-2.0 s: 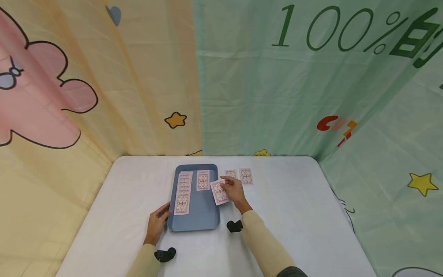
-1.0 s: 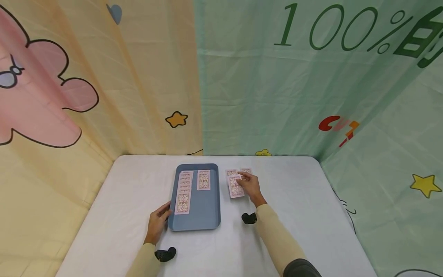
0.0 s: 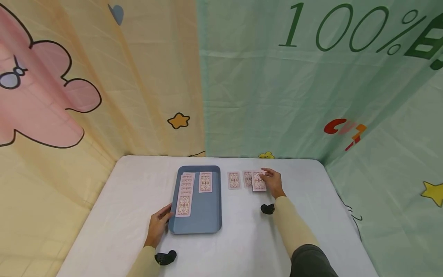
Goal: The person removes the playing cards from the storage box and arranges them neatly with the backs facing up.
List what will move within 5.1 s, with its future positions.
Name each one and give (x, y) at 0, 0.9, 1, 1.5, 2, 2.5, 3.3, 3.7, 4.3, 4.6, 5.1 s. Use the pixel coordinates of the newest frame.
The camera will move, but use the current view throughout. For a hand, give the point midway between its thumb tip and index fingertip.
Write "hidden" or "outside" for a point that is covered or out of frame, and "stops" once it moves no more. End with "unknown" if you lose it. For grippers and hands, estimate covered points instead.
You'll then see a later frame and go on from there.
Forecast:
right hand: (260, 172) (267, 172) (267, 172) (270, 173) (261, 173) (249, 178) (223, 187) (212, 193) (200, 196) (195, 197) (187, 199)

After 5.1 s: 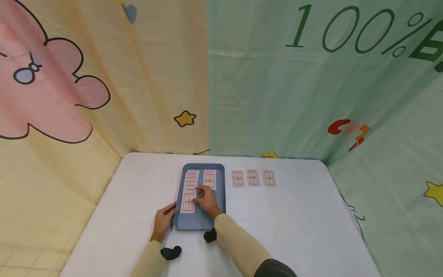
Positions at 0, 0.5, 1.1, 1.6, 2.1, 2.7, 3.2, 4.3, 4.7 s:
pink-backed playing card: (188, 202) (188, 202) (188, 204) (187, 206) (190, 206) (193, 207) (199, 204) (218, 199) (228, 197)
right hand: (191, 196) (190, 197) (189, 200) (190, 201) (192, 199) (195, 200) (201, 197) (219, 190) (230, 189)

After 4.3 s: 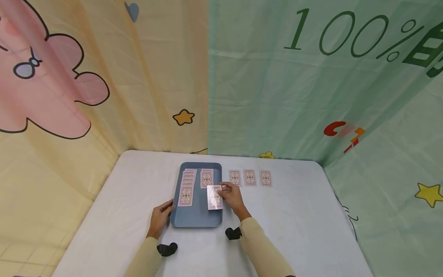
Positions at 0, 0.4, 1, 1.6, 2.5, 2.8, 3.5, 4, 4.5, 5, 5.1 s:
pink-backed playing card: (215, 198) (225, 196) (237, 194) stops
right hand: (216, 189) (227, 188) (240, 186) (239, 190) (238, 191) (239, 191) (231, 188) (218, 183) (205, 184) (197, 183) (195, 184)

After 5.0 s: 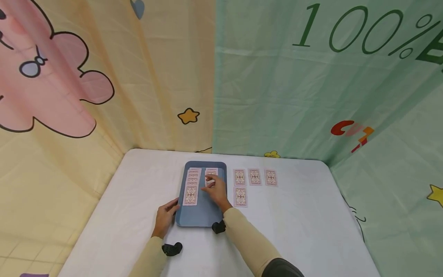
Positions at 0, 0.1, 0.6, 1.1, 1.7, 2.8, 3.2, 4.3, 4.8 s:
pink-backed playing card: (190, 195) (190, 195) (190, 195) (191, 196) (190, 197) (190, 201) (194, 199) (214, 197) (228, 194)
right hand: (202, 183) (200, 183) (193, 188) (192, 191) (191, 193) (191, 194) (195, 191) (213, 188) (228, 186)

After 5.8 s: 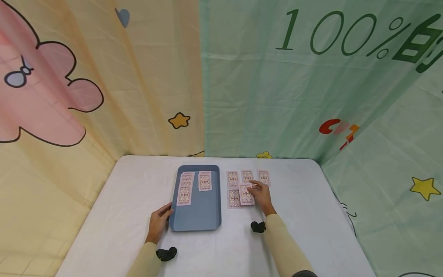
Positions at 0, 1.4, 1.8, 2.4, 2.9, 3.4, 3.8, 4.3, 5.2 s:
right hand: (247, 186) (253, 193) (254, 192) (245, 190) (228, 185) (209, 183) (200, 183) (193, 187) (185, 189)

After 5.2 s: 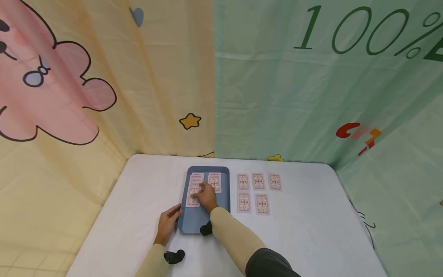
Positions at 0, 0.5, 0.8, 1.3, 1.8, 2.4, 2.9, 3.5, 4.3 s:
pink-backed playing card: (193, 197) (193, 199) (193, 201) (193, 203) (192, 205) (201, 202) (207, 201) (218, 199) (235, 196)
right hand: (194, 191) (194, 194) (193, 196) (193, 197) (192, 196) (201, 194) (207, 191) (219, 190) (237, 186)

